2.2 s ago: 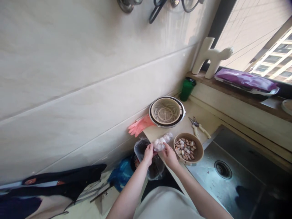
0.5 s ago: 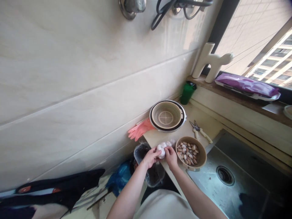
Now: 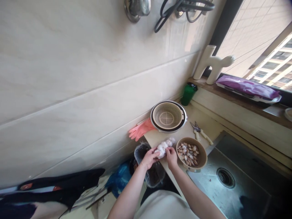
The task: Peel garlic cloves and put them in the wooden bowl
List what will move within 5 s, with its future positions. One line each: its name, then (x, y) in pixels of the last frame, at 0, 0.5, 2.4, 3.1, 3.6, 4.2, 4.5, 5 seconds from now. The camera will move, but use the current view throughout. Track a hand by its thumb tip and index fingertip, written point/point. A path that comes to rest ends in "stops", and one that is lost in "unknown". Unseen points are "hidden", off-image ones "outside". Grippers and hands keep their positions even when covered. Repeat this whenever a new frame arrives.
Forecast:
garlic bulb: (160, 152) (160, 153) (151, 163) (151, 165) (154, 170) (189, 161) (193, 165) (159, 169)
left hand: (160, 152)/(160, 147) (160, 152)/(159, 148) (147, 169)/(148, 165) (150, 161)/(150, 162) (149, 160)/(149, 159) (155, 162)/(154, 160) (160, 160)/(160, 158) (157, 163)/(158, 164)
right hand: (167, 148)/(167, 150) (167, 148)/(167, 149) (152, 160)/(151, 159) (148, 164)/(150, 166) (153, 162)/(151, 165) (182, 159)/(182, 156) (188, 162)/(186, 163) (160, 164)/(156, 166)

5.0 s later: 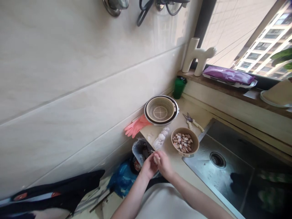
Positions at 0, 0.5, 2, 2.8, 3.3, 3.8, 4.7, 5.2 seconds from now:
garlic bulb: (156, 159) (146, 158) (144, 166) (139, 170) (140, 169) (175, 145) (148, 159) (146, 157)
white-handled kitchen scissors: (191, 121) (191, 121) hidden (152, 177) (154, 178) (187, 174) (184, 170) (184, 170)
left hand: (154, 154)/(155, 155) (146, 151)/(146, 153) (146, 155)/(146, 156) (145, 162)/(144, 164) (146, 161)/(143, 165) (181, 139)/(180, 138) (149, 161)/(149, 155) (149, 162)/(148, 155)
right hand: (156, 154)/(153, 156) (150, 151)/(147, 152) unknown

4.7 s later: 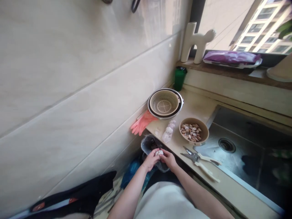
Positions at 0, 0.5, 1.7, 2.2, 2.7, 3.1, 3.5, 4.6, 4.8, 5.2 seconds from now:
garlic bulb: (159, 153) (157, 151) (158, 152) (157, 153) (158, 153) (156, 153) (155, 149) (155, 150) stops
left hand: (161, 155)/(160, 149) (161, 156)/(158, 149) (161, 158)/(161, 149) (160, 158)/(160, 149) (160, 158)/(161, 150) (160, 159)/(158, 150) (153, 143)/(156, 146) (155, 148)/(155, 145) (154, 147)/(155, 146) (156, 148)/(157, 148)
right hand: (160, 155)/(159, 149) (160, 153)/(159, 153) (162, 150)/(160, 154) (158, 149)/(157, 151) (161, 149)/(158, 153) (159, 150)/(158, 153) (157, 148)/(157, 148) (159, 152)/(158, 150) (158, 152)/(157, 152) (159, 147)/(157, 151)

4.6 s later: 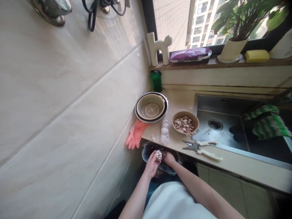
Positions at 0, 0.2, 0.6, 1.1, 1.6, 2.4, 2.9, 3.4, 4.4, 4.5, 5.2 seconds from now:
garlic bulb: (158, 156) (158, 156) (159, 157) (156, 157) (156, 158) (183, 126) (186, 122) (184, 123) stops
left hand: (157, 154)/(157, 151) (156, 153)/(157, 152) (158, 154)/(160, 153) (154, 152)/(155, 155) (155, 152)/(157, 155) (182, 121)/(184, 123) (184, 117)/(187, 120) (183, 116)/(184, 121) (181, 117)/(181, 121) unknown
right hand: (163, 156)/(162, 155) (163, 157)/(161, 157) (161, 152)/(161, 156) (162, 155)/(160, 156) (158, 157)/(158, 157) (184, 129)/(181, 123) (185, 123)/(181, 122) (185, 122)/(181, 122) (183, 122)/(182, 120) (183, 122)/(183, 121) (185, 119)/(184, 122)

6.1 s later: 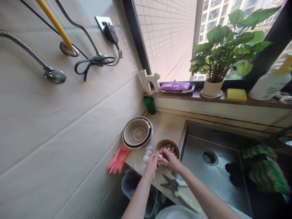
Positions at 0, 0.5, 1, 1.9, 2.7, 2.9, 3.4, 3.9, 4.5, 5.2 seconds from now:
left hand: (159, 151)/(161, 156) (159, 149)/(161, 156) (158, 149)/(160, 153) (165, 163)/(163, 156) (166, 163)/(163, 155) (165, 164)/(164, 158) (167, 164)/(164, 157) (166, 165)/(162, 156) stops
right hand: (159, 158)/(161, 157) (161, 153)/(162, 157) (162, 152)/(161, 157) (161, 155)/(162, 159) (161, 154)/(162, 158) (161, 155)/(161, 158) (165, 150)/(164, 156) (164, 150)/(165, 153) (161, 155)/(161, 157) (163, 151)/(164, 156)

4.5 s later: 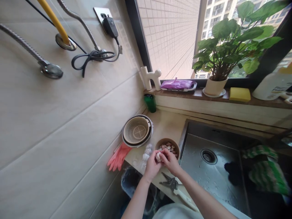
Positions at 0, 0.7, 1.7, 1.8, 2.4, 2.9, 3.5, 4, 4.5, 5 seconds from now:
left hand: (164, 161)/(162, 153) (164, 161)/(161, 152) (165, 162)/(164, 158) (165, 162)/(165, 159) (166, 162)/(163, 159) (165, 161)/(161, 157) (163, 163)/(160, 158) (160, 163)/(159, 159) (162, 159)/(161, 156) (163, 156)/(161, 152)
right hand: (160, 154)/(161, 156) (163, 150)/(164, 155) (162, 159)/(160, 156) (162, 158)/(160, 159) (164, 147)/(162, 153) (169, 145)/(166, 149) (162, 155)/(162, 156) (157, 158)/(159, 163) (163, 151)/(162, 157) (164, 150)/(161, 152)

